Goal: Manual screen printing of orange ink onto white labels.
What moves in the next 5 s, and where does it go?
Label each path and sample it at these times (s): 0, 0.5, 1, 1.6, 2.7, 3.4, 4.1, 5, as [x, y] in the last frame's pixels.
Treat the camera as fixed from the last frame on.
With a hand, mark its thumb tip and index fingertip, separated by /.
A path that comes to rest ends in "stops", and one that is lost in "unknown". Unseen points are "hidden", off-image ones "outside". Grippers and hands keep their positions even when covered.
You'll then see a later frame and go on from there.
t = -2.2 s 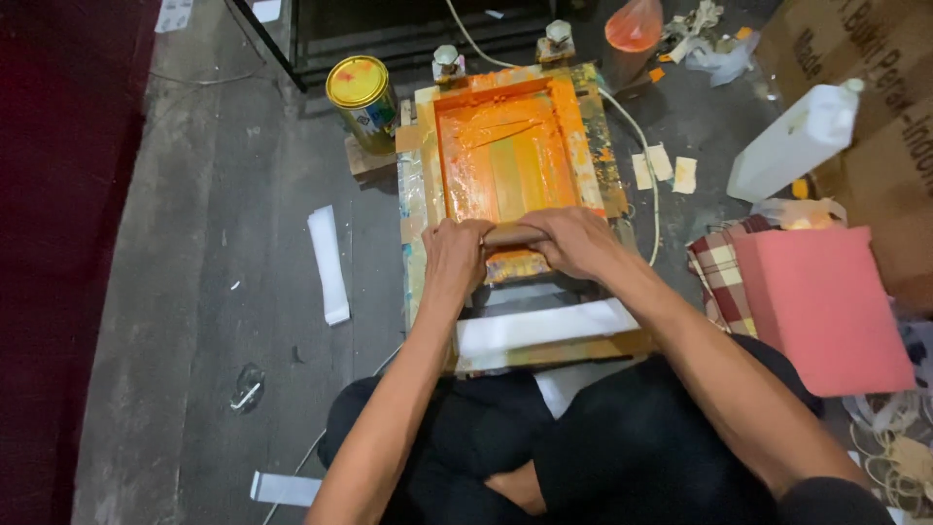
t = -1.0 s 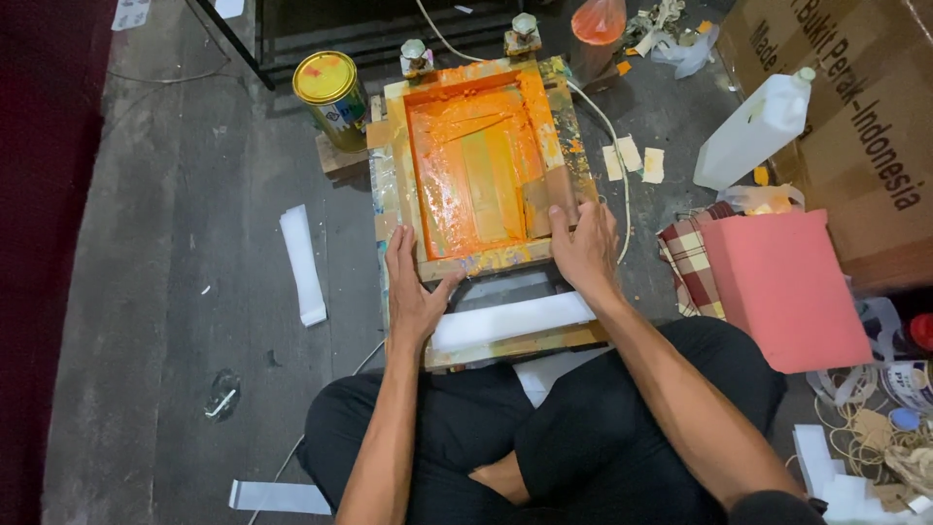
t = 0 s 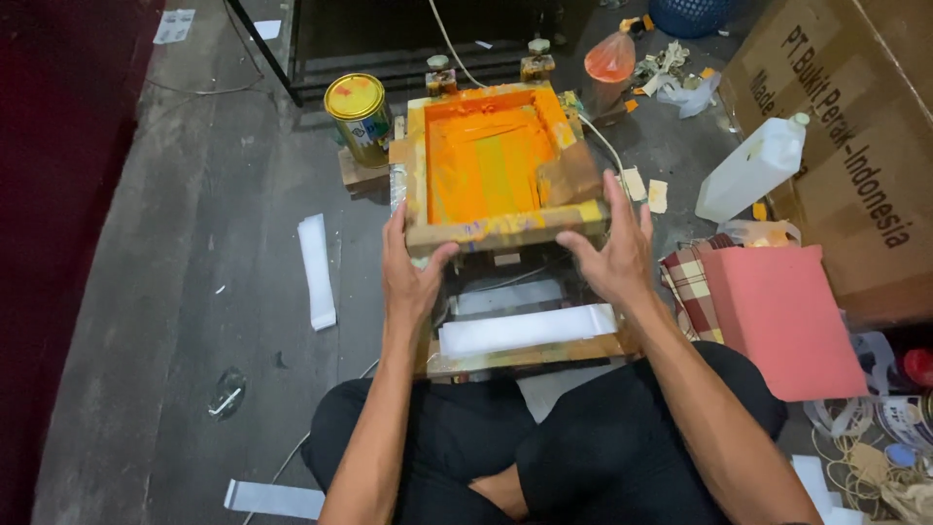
orange-inked wooden screen frame: [500, 163] [488, 145] [493, 137] [493, 140] [496, 188] [493, 180] stops
white label strip: hidden [497, 233] [499, 229] [482, 232] [506, 281] [286, 222] [314, 256] [312, 257]
left hand: [463, 245]/[405, 201] [478, 291]/[482, 284] [506, 278]/[500, 277] [505, 283]/[508, 262] [475, 244]/[488, 248] [278, 280]/[281, 276] [329, 315]/[307, 294] [329, 313]/[310, 296]
right hand: [557, 237]/[609, 172] [551, 190]/[614, 123] [555, 171]/[627, 104] [555, 177]/[618, 113] [556, 275]/[576, 205] [306, 241]/[312, 238] [339, 278]/[339, 277] [333, 285]/[336, 278]

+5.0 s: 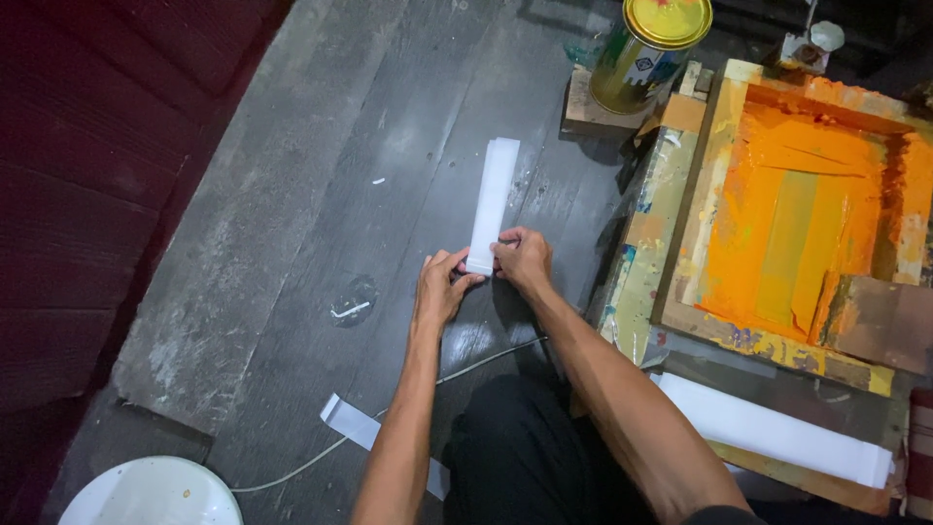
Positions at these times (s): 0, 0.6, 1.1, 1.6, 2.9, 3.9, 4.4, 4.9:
white label strip: [493, 207] [506, 206] [535, 243] stops
stack of white label strips: [773, 430] [773, 430] [773, 430] [735, 429] [771, 454] [778, 461] [769, 465] [798, 480]
left hand: [485, 283]/[470, 251] [487, 260]/[448, 227] [748, 448]/[757, 411] [690, 437]/[697, 391] [690, 406]/[681, 368] [704, 449]/[735, 409] [696, 452]/[711, 419] [715, 464]/[741, 427]
right hand: [500, 250]/[502, 240] [543, 240]/[546, 236] [788, 416]/[787, 396] [758, 464]/[773, 424] [850, 475]/[851, 438] [791, 495]/[785, 441] [777, 489]/[773, 442] [786, 491]/[785, 437]

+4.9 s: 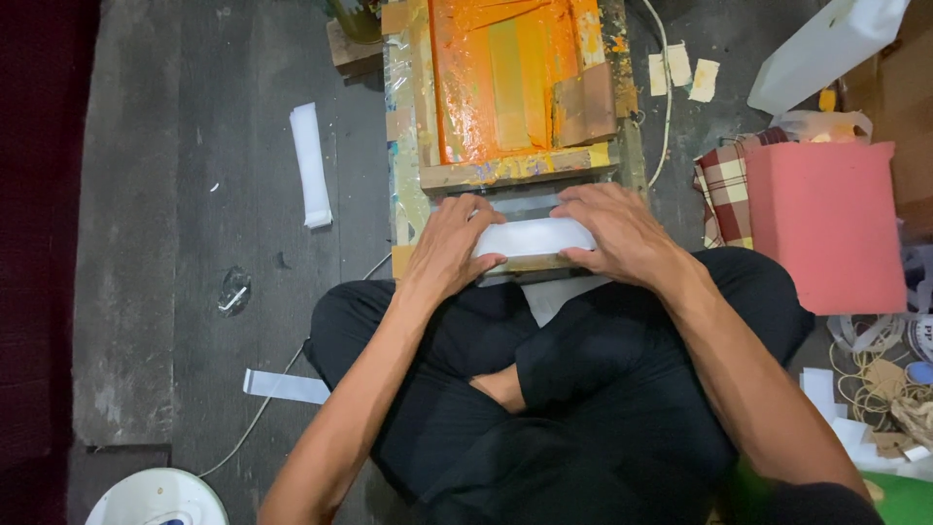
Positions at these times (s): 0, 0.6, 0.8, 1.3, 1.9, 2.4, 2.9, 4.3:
orange-inked wooden screen frame: [513, 76] [513, 76] [513, 76] [513, 76] outside outside outside outside
white label strip: hidden [534, 222] [542, 213] [599, 205] [526, 122] [515, 120] [513, 105] [511, 97]
left hand: [498, 262]/[502, 223] [484, 226]/[486, 209] [475, 214]/[474, 205] [488, 180]/[476, 159] [476, 51]/[440, 33] [468, 14]/outside [472, 1]/outside outside
right hand: [566, 255]/[555, 215] [584, 221]/[577, 207] [611, 204]/[600, 191] [680, 198]/[660, 186] [560, 174]/[549, 145] [532, 219]/[528, 190] [534, 206]/[527, 170] [530, 199]/[523, 162]

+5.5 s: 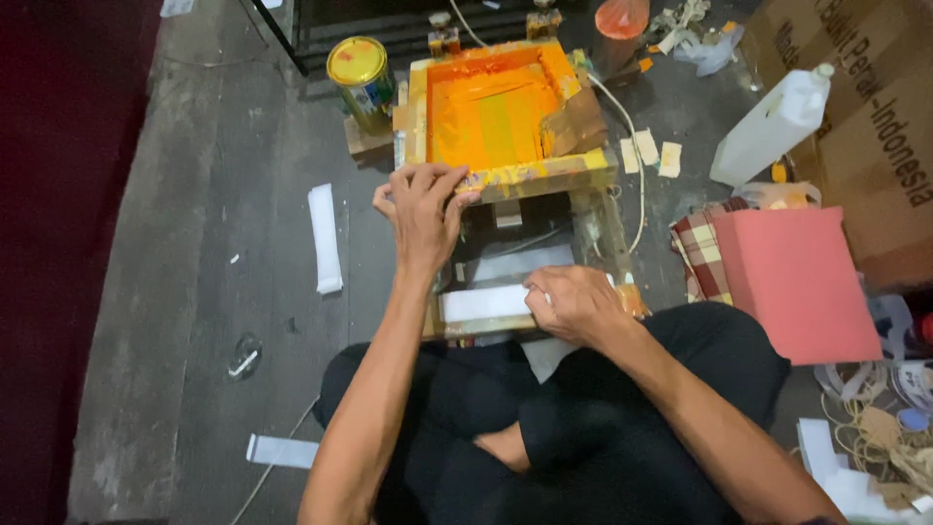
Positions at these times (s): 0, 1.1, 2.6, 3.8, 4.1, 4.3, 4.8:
brown wooden squeegee: [574, 124] [556, 173] [499, 206] [492, 205] [495, 216] [492, 196] [485, 104]
orange-inked wooden screen frame: [501, 120] [496, 149] stops
left hand: [478, 193]/[468, 171] [489, 216]/[476, 187] [477, 227]/[483, 214] [471, 221]/[482, 212] [474, 229]/[482, 221] [470, 220]/[479, 215] [470, 129]/[480, 118]
right hand: [528, 289]/[540, 297] [552, 206]/[584, 190] [530, 221]/[529, 224] [518, 217]/[517, 221] [514, 226]/[520, 232] [517, 216]/[521, 220] [510, 123]/[501, 125]

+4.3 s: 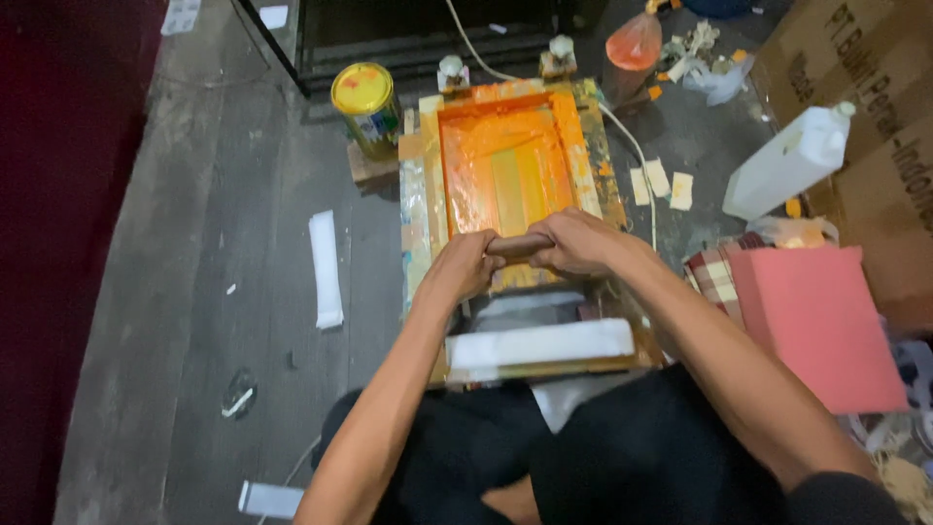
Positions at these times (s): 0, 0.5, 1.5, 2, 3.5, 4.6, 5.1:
brown wooden squeegee: [519, 245] [510, 155] [519, 252] [510, 145] [509, 163] [514, 254] [511, 210]
left hand: [489, 262]/[498, 257] [489, 166]/[499, 155] [487, 269]/[500, 261] [492, 158]/[503, 148] [485, 177]/[498, 168] [490, 268]/[500, 258] [486, 227]/[494, 223]
right hand: [541, 261]/[545, 265] [532, 161]/[522, 163] [538, 265]/[541, 272] [527, 155]/[534, 156] [526, 173]/[523, 173] [533, 267]/[539, 274] [528, 222]/[540, 228]

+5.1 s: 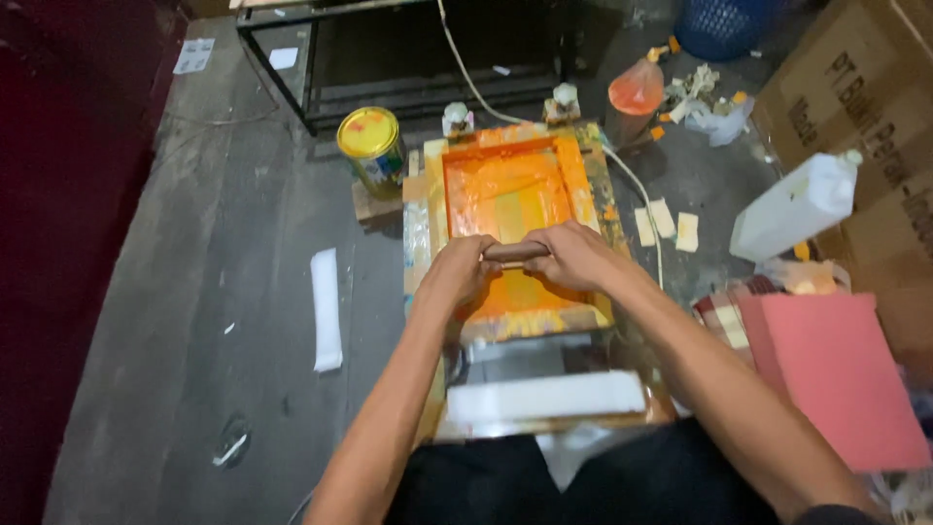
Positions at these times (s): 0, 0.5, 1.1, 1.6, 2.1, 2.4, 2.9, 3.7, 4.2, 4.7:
brown wooden squeegee: [515, 252] [508, 192] [515, 283] [520, 276] [504, 190] [506, 233] [516, 296] [506, 183] [511, 268] [516, 291]
left hand: [490, 268]/[498, 263] [485, 204]/[501, 193] [484, 299]/[501, 285] [492, 297]/[504, 288] [483, 205]/[494, 190] [481, 246]/[498, 230] [485, 310]/[502, 297] [481, 195]/[495, 183] [478, 282]/[498, 267] [483, 308]/[498, 293]
right hand: [532, 265]/[545, 271] [531, 195]/[525, 197] [540, 294]/[529, 293] [544, 289]/[533, 292] [521, 198]/[518, 199] [525, 243]/[517, 238] [538, 310]/[537, 314] [524, 186]/[522, 190] [536, 279]/[525, 277] [535, 306]/[540, 309]

